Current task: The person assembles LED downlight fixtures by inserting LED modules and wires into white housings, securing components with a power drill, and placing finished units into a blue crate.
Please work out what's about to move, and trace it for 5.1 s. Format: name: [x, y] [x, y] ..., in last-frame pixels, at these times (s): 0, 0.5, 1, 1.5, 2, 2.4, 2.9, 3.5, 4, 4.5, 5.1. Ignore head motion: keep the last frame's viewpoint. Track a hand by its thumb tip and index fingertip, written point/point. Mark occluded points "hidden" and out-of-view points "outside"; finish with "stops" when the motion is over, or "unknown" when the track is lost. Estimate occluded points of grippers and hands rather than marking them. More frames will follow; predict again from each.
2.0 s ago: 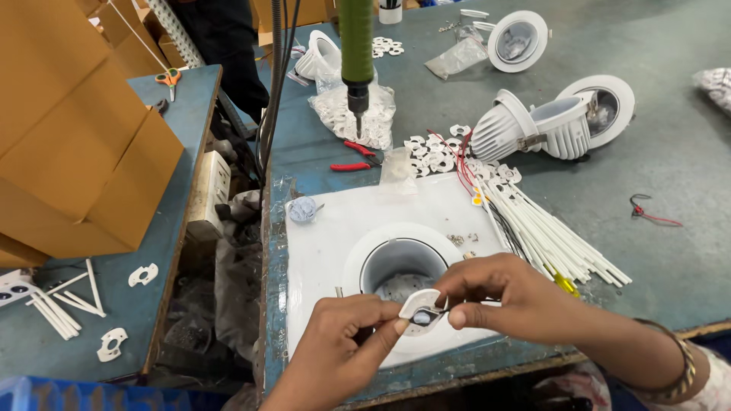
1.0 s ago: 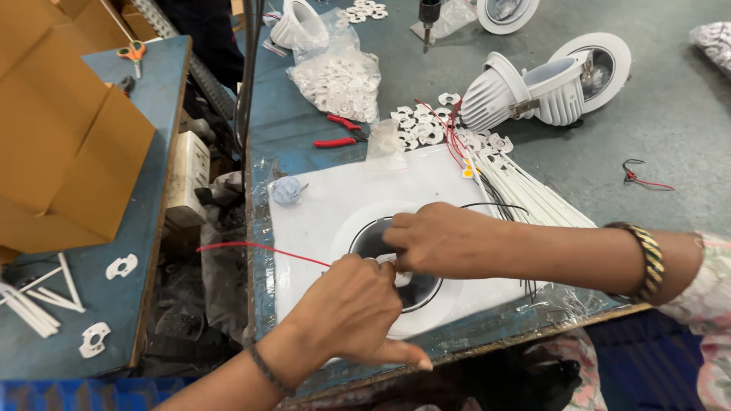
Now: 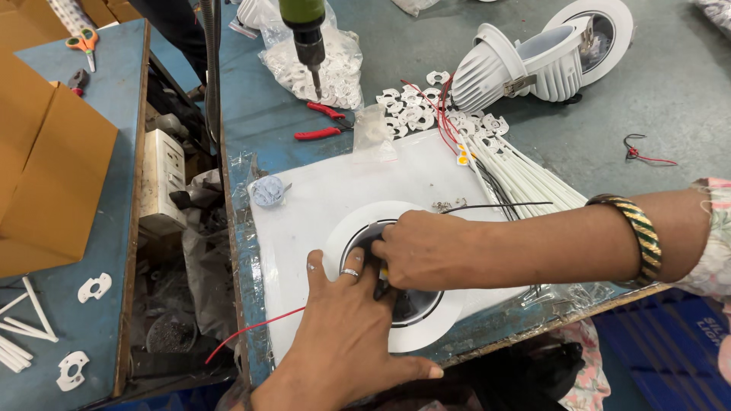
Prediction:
left hand: [433, 377]/[384, 279] [432, 369]/[388, 277] [436, 361]/[388, 279] [439, 354]/[391, 281] [433, 354]/[392, 281] [426, 354]/[387, 288] [419, 345]/[389, 288] [421, 345]/[391, 286] [423, 348]/[386, 282] [424, 351]/[386, 281] [424, 343]/[385, 275]
right hand: [411, 274]/[414, 263] [457, 260]/[400, 249] [589, 245]/[575, 232] [518, 237]/[510, 225] [496, 228]/[496, 225] [494, 224]/[493, 218] [486, 220]/[488, 214] [499, 237]/[477, 231] [498, 228]/[493, 221] [475, 236]/[474, 230] [469, 234]/[471, 229]

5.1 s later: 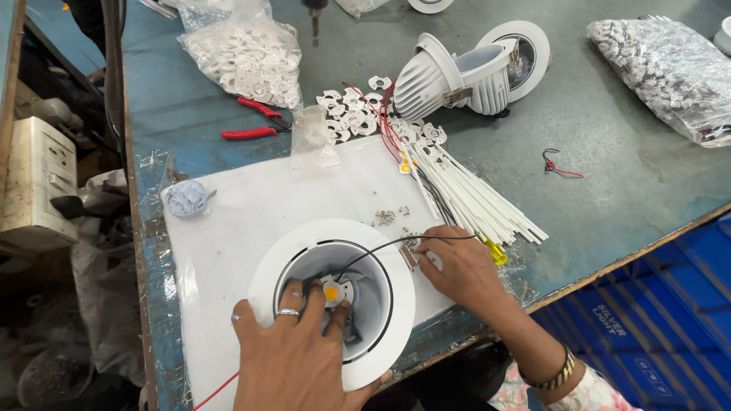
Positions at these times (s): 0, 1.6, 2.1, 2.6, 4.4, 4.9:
LED module in white holder with red and black wires: [333, 292] [335, 292] [346, 294] [340, 283] [360, 273] [342, 297]
green electric screwdriver: [315, 11] [315, 11] outside [507, 161] hidden [541, 93]
left hand: [381, 378]/[338, 303] [383, 379]/[323, 333] [397, 383]/[330, 348] [392, 365]/[329, 322] [388, 363]/[341, 322] [289, 169]/[292, 168]
right hand: [421, 257]/[423, 251] [350, 116]/[345, 88] outside [659, 171]/[438, 159] unknown

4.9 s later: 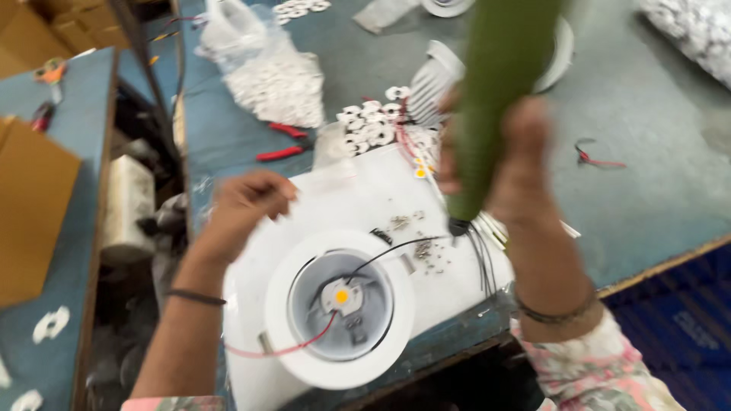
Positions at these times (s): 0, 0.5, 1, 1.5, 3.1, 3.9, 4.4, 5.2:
green electric screwdriver: [499, 97] [451, 39] [430, 26] [426, 15] [485, 10] [480, 163] [477, 291] [441, 234]
left hand: [292, 191]/[297, 188] [416, 244]/[425, 240] [435, 254]/[443, 241] [436, 243]/[442, 238] [443, 247]/[438, 242] [291, 307]/[279, 304] [353, 367]/[330, 369] [314, 336]/[330, 320]
right hand: [547, 119]/[452, 117] [485, 74]/[416, 86] [468, 58]/[417, 68] [475, 54]/[422, 51] [528, 68]/[446, 94] unknown

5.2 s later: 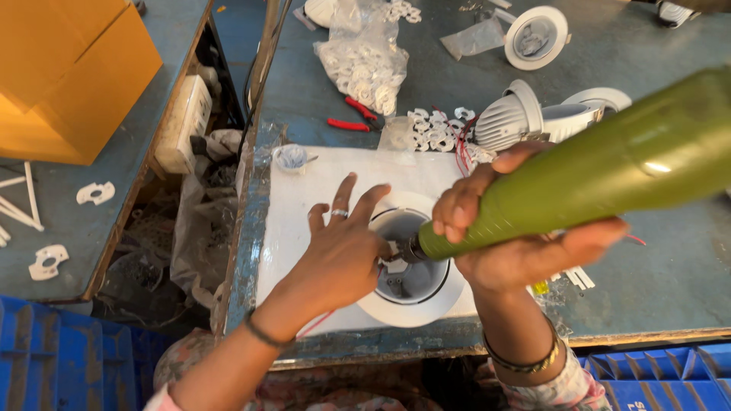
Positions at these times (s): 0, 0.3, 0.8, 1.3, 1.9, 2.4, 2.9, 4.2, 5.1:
green electric screwdriver: [577, 174] [539, 161] [514, 154] [515, 154] [480, 213] [477, 202] [573, 59] hidden [497, 37]
left hand: [371, 269]/[387, 261] [366, 264]/[365, 257] [371, 255]/[366, 250] [368, 248]/[366, 251] [373, 231]/[388, 230] [372, 232]/[391, 224] [368, 234]/[398, 206] [374, 262]/[385, 226] [377, 241]/[389, 231]
right hand: [649, 236]/[498, 180] [566, 221]/[463, 164] [540, 213]/[445, 160] [536, 220]/[439, 163] [503, 270]/[402, 218] [506, 266]/[408, 205] [636, 96]/[531, 82] [524, 293]/[513, 283] [416, 281]/[405, 275]

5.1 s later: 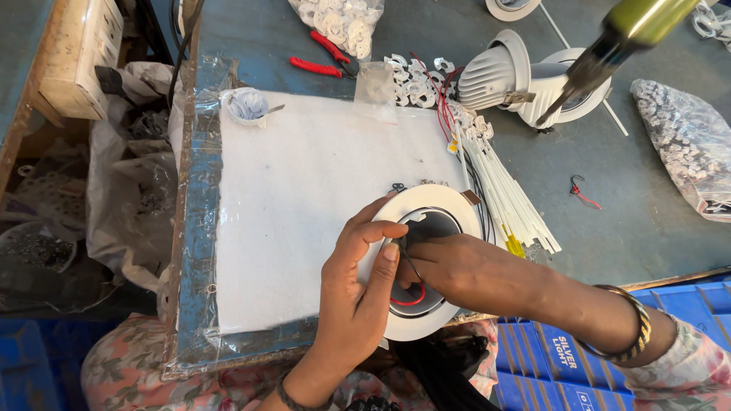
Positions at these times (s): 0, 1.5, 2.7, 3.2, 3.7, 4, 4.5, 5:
white downlight housing: [420, 263] [434, 261] [530, 302] [491, 309] [465, 263] [431, 246] stops
LED module in white holder with red and black wires: hidden [416, 264] [475, 270] [450, 284] [433, 267] [411, 242] [405, 256] [405, 256]
left hand: [391, 245]/[403, 232] [374, 253]/[372, 224] [404, 274]/[399, 246] [392, 282]/[384, 251] [382, 235]/[380, 197] [371, 211]/[371, 175] [316, 214]/[310, 206] [433, 356]/[430, 348]
right hand: [424, 286]/[413, 279] [417, 339]/[436, 264] [475, 363]/[481, 357] [446, 325]/[440, 304] [440, 323]/[431, 335] [441, 312]/[426, 319] [426, 332]/[410, 337] [440, 385]/[427, 389]

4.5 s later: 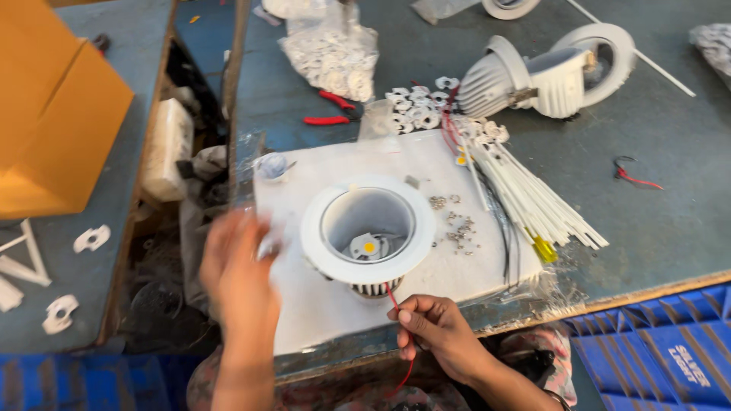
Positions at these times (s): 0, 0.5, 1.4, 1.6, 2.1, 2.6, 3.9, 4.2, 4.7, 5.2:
thin white sleeve tube: [474, 177] [474, 177] [456, 165] [511, 241] [545, 308] [535, 305] [541, 276] [531, 303] [490, 310] [467, 299]
left hand: [272, 227]/[270, 222] [415, 335]/[417, 330] [447, 321]/[449, 317] [453, 314]/[454, 308] [451, 301]/[450, 299] [454, 298]/[453, 297] [457, 295]/[457, 296] [455, 290]/[458, 286] [404, 269]/[428, 253] [359, 274]/[355, 249]
right hand: [402, 313]/[392, 321] [438, 365]/[429, 371] [462, 130]/[460, 137] [522, 225]/[519, 230] [535, 321]/[534, 306] [521, 316]/[520, 304] [505, 297]/[504, 285] [486, 307]/[479, 294] [445, 304]/[453, 294] [442, 293]/[441, 282]

